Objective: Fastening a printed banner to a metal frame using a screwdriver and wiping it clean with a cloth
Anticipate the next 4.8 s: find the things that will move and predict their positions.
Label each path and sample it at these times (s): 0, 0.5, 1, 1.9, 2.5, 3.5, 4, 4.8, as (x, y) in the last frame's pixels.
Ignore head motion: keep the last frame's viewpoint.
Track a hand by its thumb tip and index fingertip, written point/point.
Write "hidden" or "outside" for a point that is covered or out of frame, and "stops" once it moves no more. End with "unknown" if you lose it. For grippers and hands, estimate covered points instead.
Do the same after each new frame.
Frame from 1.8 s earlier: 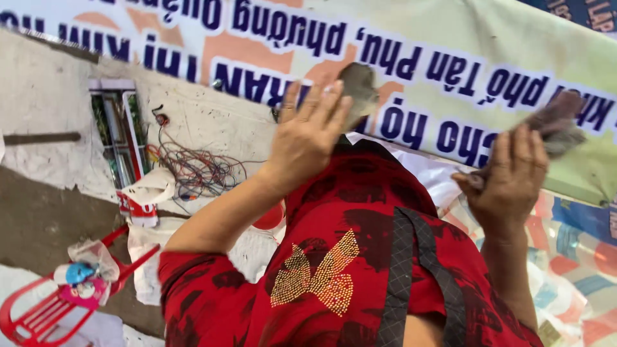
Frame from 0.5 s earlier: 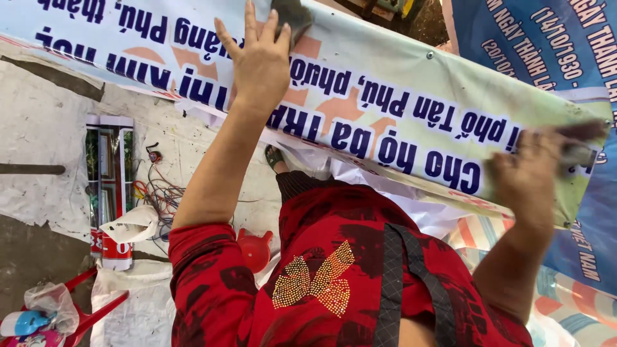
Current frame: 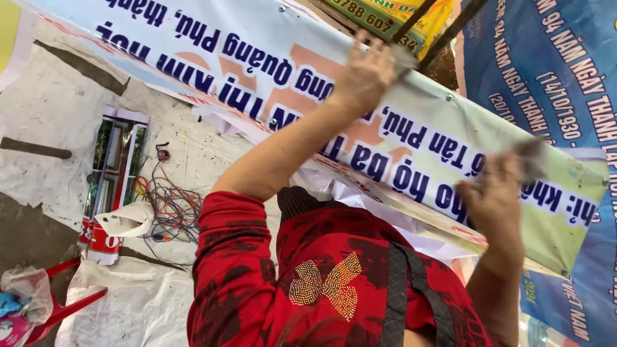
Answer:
small grey-green cloth: (398, 61) (347, 94) (320, 120) (390, 127) (374, 59) hidden hidden (268, 0)
larger brown-grey rag: (518, 164) (422, 122) (416, 117) (526, 223) (527, 213) (507, 209) (508, 204) (465, 149)
left hand: (386, 67)/(390, 56) (320, 103)/(327, 89) (296, 139)/(314, 125) (366, 143)/(387, 135) (359, 65)/(361, 56) (335, 32)/(339, 43) unknown
right hand: (459, 185)/(487, 156) (387, 167)/(399, 134) (380, 154)/(398, 117) (501, 222)/(515, 211) (502, 212)/(511, 200) (516, 210)/(522, 197) (522, 206)/(528, 194) (419, 162)/(422, 148)

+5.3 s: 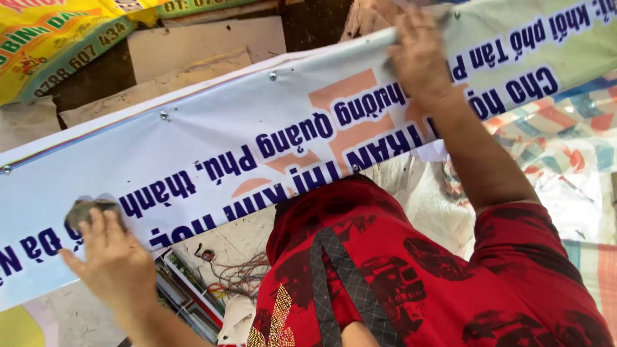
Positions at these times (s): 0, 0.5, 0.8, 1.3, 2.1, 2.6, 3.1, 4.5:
small grey-green cloth: (93, 216) (304, 170) (167, 231) (199, 227) (211, 189) (164, 213) (73, 244) outside
larger brown-grey rag: (415, 43) (466, 54) (361, 101) (288, 111) (411, 55) (271, 124) (256, 156) (193, 173)
left hand: (118, 214)/(112, 210) (316, 203)/(316, 176) (192, 247)/(185, 231) (222, 250)/(215, 229) (236, 208)/(225, 189) (185, 235)/(178, 216) (114, 257)/(85, 245) outside
right hand: (392, 46)/(398, 17) (444, 94)/(446, 61) (363, 154)/(355, 122) (303, 165)/(288, 129) (371, 94)/(391, 47) (295, 197)/(273, 139) (260, 212)/(253, 160) (190, 202)/(185, 172)

